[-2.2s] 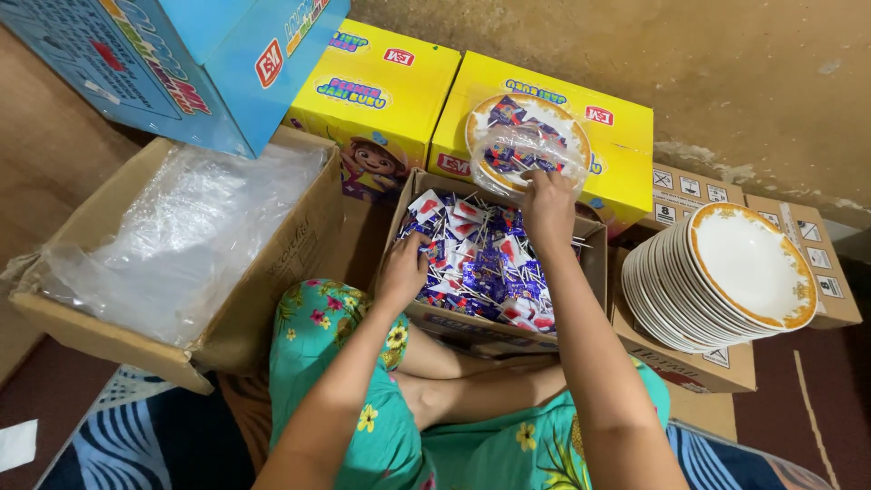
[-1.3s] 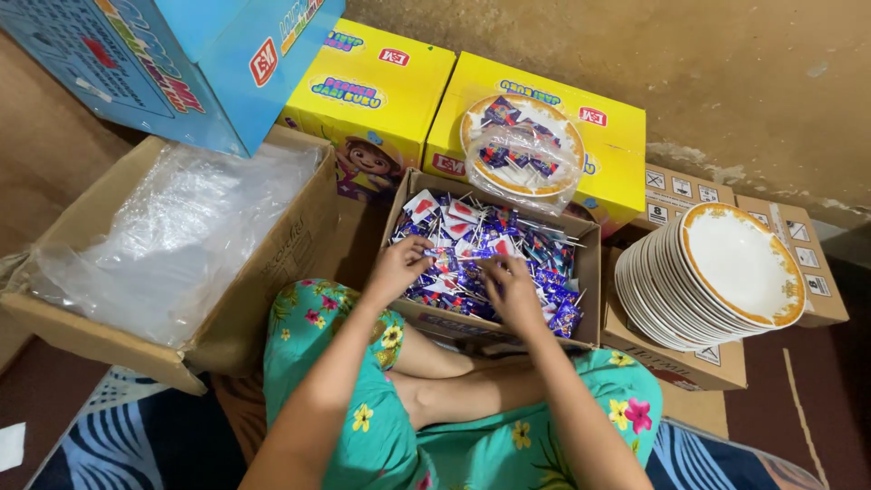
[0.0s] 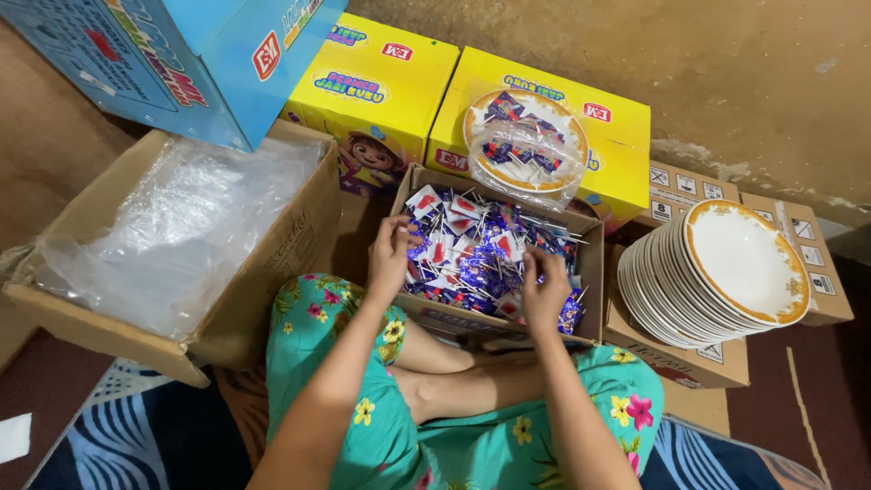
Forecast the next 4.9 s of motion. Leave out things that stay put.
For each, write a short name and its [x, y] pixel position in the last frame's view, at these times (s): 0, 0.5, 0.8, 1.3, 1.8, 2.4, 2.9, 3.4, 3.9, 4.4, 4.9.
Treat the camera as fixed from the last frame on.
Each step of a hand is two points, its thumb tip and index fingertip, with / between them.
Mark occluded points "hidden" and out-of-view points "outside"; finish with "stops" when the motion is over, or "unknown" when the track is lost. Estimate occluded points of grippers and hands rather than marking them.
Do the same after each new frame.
purple wrapped lollipop: [536, 261] [539, 165] [548, 164] stops
purple wrapped lollipop: hidden hidden hidden hidden hidden hidden hidden hidden [543, 253] [541, 276] [542, 268]
purple wrapped lollipop: hidden hidden hidden hidden hidden hidden hidden [465, 246] [441, 236] [432, 241] [433, 238]
left hand: [403, 228]/[408, 220] [401, 229]/[407, 223] [424, 245]/[425, 238] [470, 252]/[479, 232] [510, 242]/[525, 224] [499, 249]/[498, 238] [485, 253]/[487, 252] [473, 252]/[477, 242] [447, 253]/[441, 216] [441, 251]/[432, 229] [436, 245]/[438, 224]
right hand: [527, 256]/[527, 251] [548, 185]/[541, 182] [563, 227]/[556, 211] [547, 286]/[560, 267] [548, 294]/[548, 276] [538, 279]/[546, 255] [541, 282]/[540, 260] [531, 283]/[524, 260] [530, 268]/[555, 250] [522, 278]/[538, 267] [536, 270]/[540, 259]

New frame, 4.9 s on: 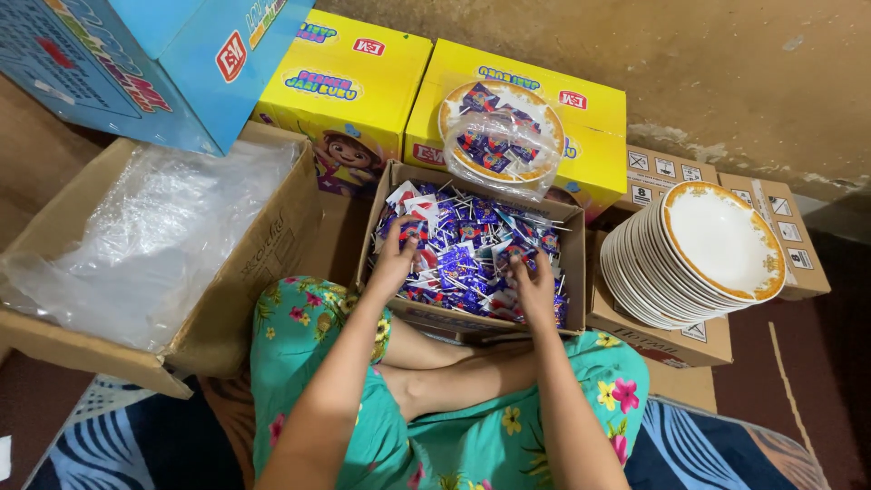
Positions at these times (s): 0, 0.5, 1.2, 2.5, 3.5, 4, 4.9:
purple wrapped lollipop: [521, 257] [523, 247] [507, 196] [487, 150] [492, 159] [492, 159] hidden
purple wrapped lollipop: [410, 233] [420, 229] [422, 220] [418, 213] [431, 218] [476, 189] [477, 148]
left hand: [413, 239]/[414, 219] [413, 245]/[417, 229] [415, 243]/[421, 240] [414, 245]/[419, 239] [421, 249]/[422, 244] [451, 208]/[448, 207] [520, 183]/[493, 148]
right hand: [515, 259]/[519, 248] [510, 260]/[525, 242] [513, 233]/[518, 226] [495, 158]/[496, 164] [522, 263]/[529, 250] [524, 256]/[531, 253] [530, 256]/[537, 256]

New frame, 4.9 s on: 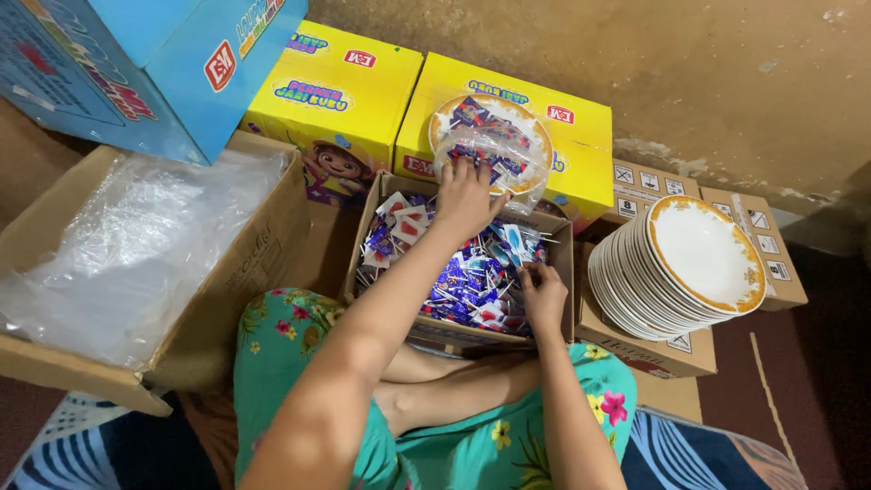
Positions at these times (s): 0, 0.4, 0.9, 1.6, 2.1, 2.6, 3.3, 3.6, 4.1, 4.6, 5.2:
purple wrapped lollipop: [517, 244] [513, 248] [522, 241] [525, 240] [515, 191] [506, 167] hidden hidden hidden hidden hidden
left hand: [508, 195]/[482, 160] [506, 195]/[491, 168] [480, 231]/[488, 220] [458, 249]/[453, 242] [399, 238]/[395, 228] [397, 244]/[397, 230] [429, 264]/[431, 250] [428, 265]/[436, 250] [446, 266]/[452, 251] [445, 252]/[444, 249] [473, 271]/[484, 264]
right hand: [518, 267]/[526, 268] [521, 267]/[527, 266] [531, 263]/[531, 259] [532, 263]/[534, 262] [522, 225]/[527, 222] [508, 184]/[518, 179] [479, 276]/[482, 253] [470, 287]/[466, 265] [472, 292]/[468, 285] [495, 277]/[495, 273] [513, 280]/[511, 273]

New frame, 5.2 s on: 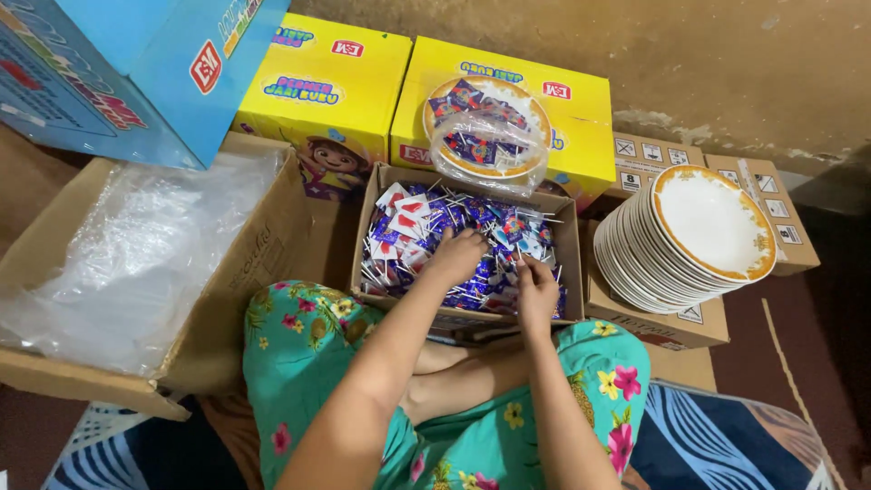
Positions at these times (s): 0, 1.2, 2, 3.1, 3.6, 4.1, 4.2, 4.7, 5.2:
purple wrapped lollipop: [509, 238] [485, 201] [472, 153] [472, 153] hidden hidden hidden hidden hidden
blue lollipop in purple and white wrapper: hidden [404, 225] [412, 237] [478, 209] [504, 158] hidden hidden hidden hidden
purple wrapped lollipop: hidden hidden hidden hidden hidden hidden hidden [457, 235] [413, 233]
left hand: [477, 257]/[488, 249] [403, 241]/[390, 215] [413, 241]/[405, 229] [403, 234]/[407, 234] [414, 245]/[414, 239] [477, 265]/[480, 257] [477, 266]/[480, 257] [468, 274]/[468, 245] [431, 236]/[427, 228]
right hand: [517, 264]/[515, 257] [502, 236]/[502, 231] [478, 205]/[473, 192] [499, 241]/[500, 243] [507, 183]/[514, 162] [513, 258]/[506, 252] [515, 259]/[509, 254] [508, 264]/[508, 239] [526, 246]/[539, 239]

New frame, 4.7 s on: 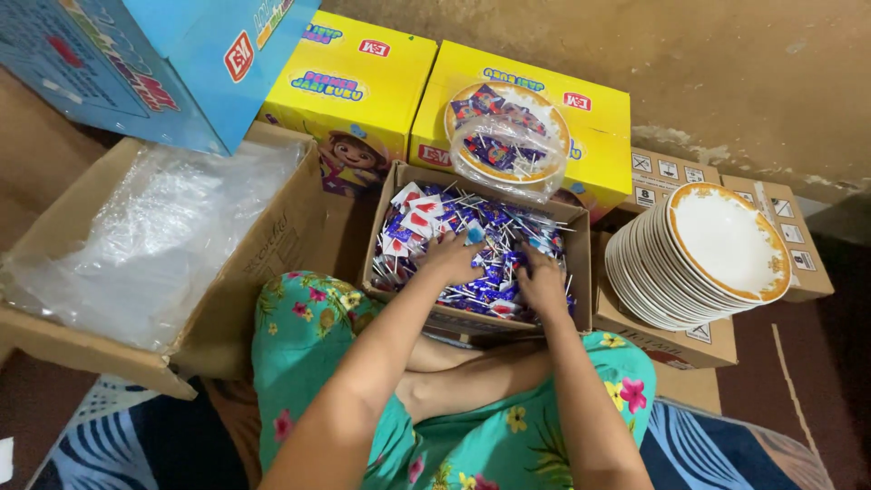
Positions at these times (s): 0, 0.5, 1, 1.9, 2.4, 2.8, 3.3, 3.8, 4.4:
purple wrapped lollipop: [539, 248] [527, 251] [534, 247] [505, 153] [497, 152] hidden hidden hidden hidden
purple wrapped lollipop: [474, 235] [430, 230] [404, 231] [408, 234] [410, 235] [406, 233] [404, 233] [491, 164] [494, 147]
left hand: [482, 274]/[483, 246] [447, 235]/[444, 227] [414, 239]/[404, 215] [413, 240]/[407, 226] [414, 242]/[410, 225] [412, 242]/[406, 220] [412, 238]/[411, 229] [491, 214]/[486, 164] [511, 208]/[512, 165]
right hand: [521, 269]/[522, 244] [540, 251]/[554, 245] [521, 264]/[523, 260] [512, 163]/[516, 164] [513, 166]/[514, 166] [550, 204]/[546, 198] [531, 270]/[543, 247] [531, 271]/[537, 257] [529, 270]/[535, 260]

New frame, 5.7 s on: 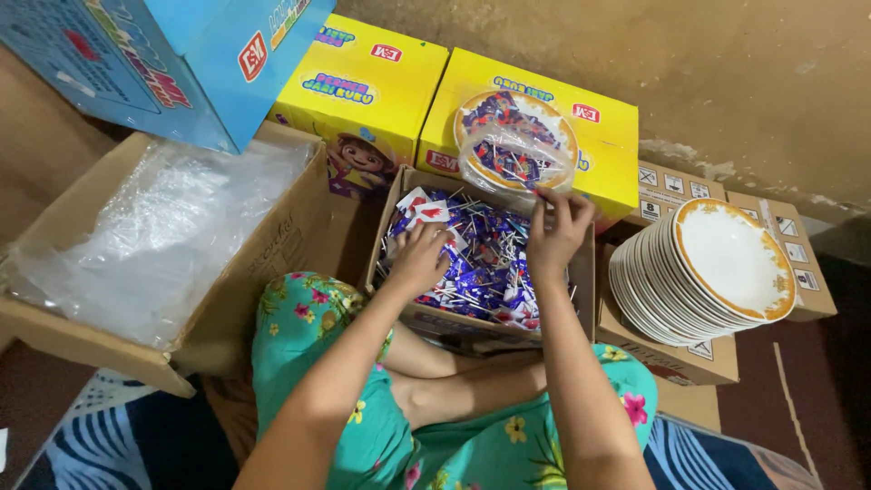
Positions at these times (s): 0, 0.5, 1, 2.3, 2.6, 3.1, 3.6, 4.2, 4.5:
purple wrapped lollipop: hidden hidden hidden [535, 245] [501, 172] [503, 149] [497, 159] hidden hidden
left hand: [444, 258]/[452, 239] [475, 263]/[476, 258] [489, 280]/[489, 267] [420, 244]/[410, 235] [422, 245]/[420, 229] [419, 243]/[417, 227] [431, 250]/[429, 240] [425, 233]/[429, 231] [425, 236]/[429, 232]
right hand: [539, 200]/[541, 192] [543, 232]/[544, 206] [536, 269]/[531, 258] [534, 252]/[544, 242] [505, 187]/[499, 174] [491, 171]/[496, 155] [483, 222]/[476, 209] [526, 195]/[522, 186] [528, 183]/[522, 173]

